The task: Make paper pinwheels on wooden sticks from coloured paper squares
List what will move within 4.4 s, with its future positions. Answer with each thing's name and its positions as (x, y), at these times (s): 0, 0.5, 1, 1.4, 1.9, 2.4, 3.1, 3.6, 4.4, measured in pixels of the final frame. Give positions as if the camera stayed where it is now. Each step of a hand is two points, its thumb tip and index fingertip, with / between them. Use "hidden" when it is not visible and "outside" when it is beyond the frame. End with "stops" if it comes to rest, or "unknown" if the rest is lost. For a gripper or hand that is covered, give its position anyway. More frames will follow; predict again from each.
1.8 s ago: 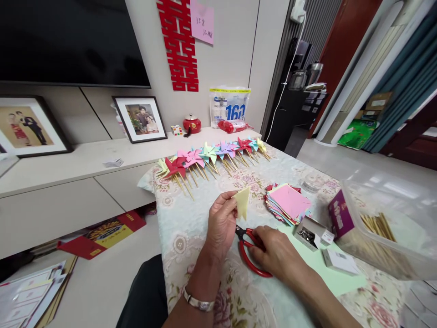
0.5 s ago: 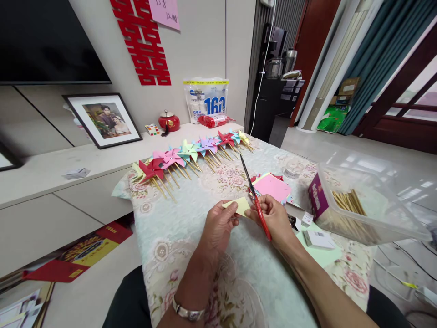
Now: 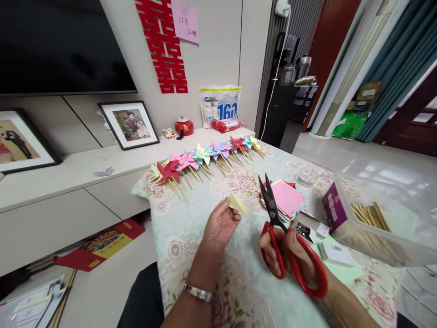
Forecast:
yellow paper square: (237, 204) (233, 205) (237, 208) (242, 210) (242, 210) (234, 208) (245, 215) (245, 214) (251, 212)
red-handled scissors: (281, 233) (280, 269) (280, 268) (280, 265) (280, 264) (286, 266) (280, 264) (281, 263) (300, 254)
left hand: (232, 199)/(230, 200) (227, 197)/(227, 198) (232, 201)/(230, 201) (238, 205)/(233, 205) (238, 205)/(233, 206) (229, 200)/(227, 202) (241, 205)/(237, 209) (242, 206)/(236, 208) (248, 205)/(243, 209)
right hand: (270, 235)/(257, 236) (294, 282)/(272, 302) (290, 277)/(270, 299) (285, 276)/(274, 293) (277, 274)/(273, 289) (301, 280)/(275, 292) (291, 278)/(273, 291) (287, 275)/(275, 292) (283, 273)/(278, 271)

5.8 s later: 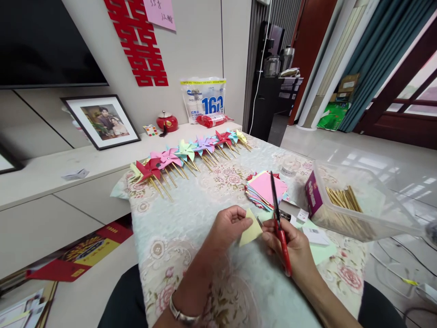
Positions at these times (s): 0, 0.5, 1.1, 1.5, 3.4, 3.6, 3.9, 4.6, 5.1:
yellow paper square: (251, 229) (225, 200) (219, 200) (226, 204) (217, 198) (219, 199) (225, 202) stops
red-handled scissors: (279, 223) (265, 245) (259, 254) (261, 251) (259, 256) (259, 254) (260, 251) stops
left hand: (257, 220)/(249, 221) (221, 198)/(221, 196) (214, 197)/(214, 196) (224, 200)/(221, 201) (214, 194)/(211, 193) (216, 195)/(214, 194) (223, 198)/(219, 199) stops
right hand: (261, 234)/(265, 229) (283, 255)/(249, 262) (275, 269)/(250, 271) (270, 264)/(252, 268) (267, 271)/(256, 278) (266, 268)/(255, 276) (265, 261)/(256, 277) stops

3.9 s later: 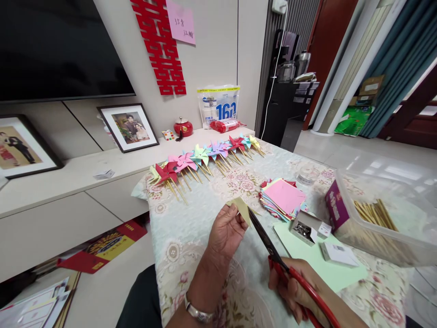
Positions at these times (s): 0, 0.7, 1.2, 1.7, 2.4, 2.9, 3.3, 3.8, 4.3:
yellow paper square: (241, 209) (242, 209) (242, 208) (242, 208) (223, 229) (228, 201) (245, 209) (260, 205) (263, 205)
red-handled scissors: (281, 265) (280, 263) (280, 262) (279, 262) (250, 245) (218, 236) (223, 228) (222, 229) (202, 232)
left hand: (240, 205)/(235, 205) (242, 207)/(237, 208) (241, 207)/(237, 207) (240, 206)/(237, 206) (211, 213)/(215, 219) (223, 199)/(219, 203) (242, 204)/(237, 211) (256, 223)/(257, 223) (249, 210)/(250, 207)
right hand: (286, 277)/(274, 293) (284, 274)/(276, 294) (281, 276)/(274, 290) (281, 273)/(272, 289) (250, 245)/(255, 245) (232, 236)/(226, 234) (260, 203)/(257, 202) (264, 202)/(264, 197) (265, 201)/(263, 200)

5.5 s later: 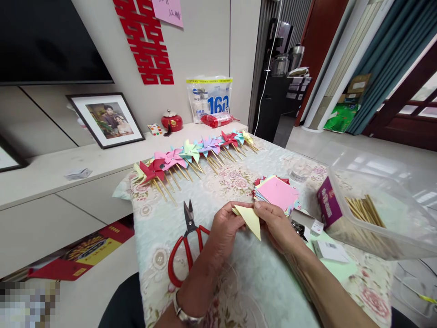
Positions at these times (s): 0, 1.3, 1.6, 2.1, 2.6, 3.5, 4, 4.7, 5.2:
yellow paper square: (250, 219) (245, 216) (247, 218) (243, 210) (246, 212) (247, 218) (241, 216) stops
left hand: (252, 215)/(249, 207) (246, 211)/(246, 207) (243, 206)/(243, 212) (240, 206)/(238, 209) (243, 208)/(244, 209) (248, 214)/(244, 209) (240, 210)/(237, 202) (250, 218)/(242, 193) (244, 206)/(244, 200)
right hand: (251, 202)/(241, 213) (252, 206)/(248, 210) (253, 205)/(253, 215) (257, 201)/(246, 203) (254, 211)/(252, 196) (257, 205)/(260, 185) (256, 207)/(260, 184) (255, 208)/(255, 190) (252, 209)/(252, 194)

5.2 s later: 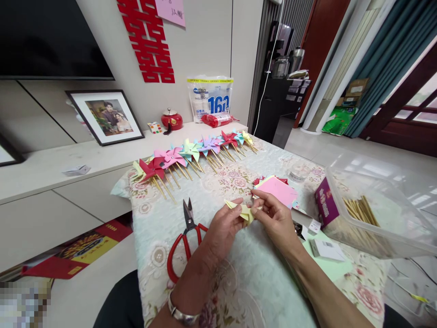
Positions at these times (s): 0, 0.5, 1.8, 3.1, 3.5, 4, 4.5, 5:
yellow paper square: (242, 212) (243, 213) (241, 212) (248, 205) (249, 204) (245, 204) (245, 206) (241, 203)
left hand: (243, 205)/(244, 199) (244, 205)/(243, 199) (234, 201)/(236, 207) (252, 218)/(244, 195) (252, 218)/(245, 198) (245, 214)/(241, 201) (242, 208)/(239, 207) (241, 205)/(236, 202)
right hand: (252, 208)/(252, 192) (250, 207)/(248, 200) (251, 208)/(253, 214) (256, 202)/(260, 206) (258, 201)/(261, 205) (252, 205)/(256, 209) (253, 204)/(256, 210) (252, 205)/(254, 203)

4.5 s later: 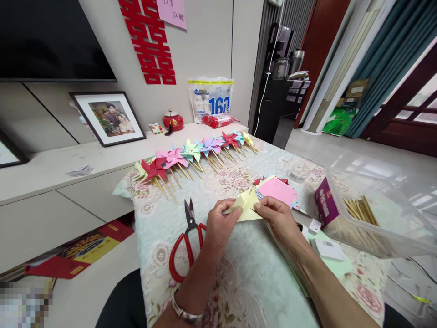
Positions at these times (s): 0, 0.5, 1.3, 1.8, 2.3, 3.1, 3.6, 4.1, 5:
yellow paper square: (246, 206) (242, 203) (243, 214) (243, 205) (247, 218) (240, 212) (235, 204) stops
left hand: (242, 208)/(240, 207) (241, 204)/(237, 202) (246, 209)/(245, 204) (242, 205)/(241, 202) (251, 216)/(253, 205) (244, 207)/(243, 203) (241, 205)/(239, 202) (240, 206)/(237, 203) (238, 205)/(235, 201)
right hand: (254, 204)/(257, 210) (253, 205)/(254, 203) (250, 209)/(250, 199) (254, 205)/(255, 190) (253, 208)/(256, 189) (257, 206)/(258, 194) (243, 219)/(237, 222) (242, 219)/(233, 222) (244, 220)/(234, 219)

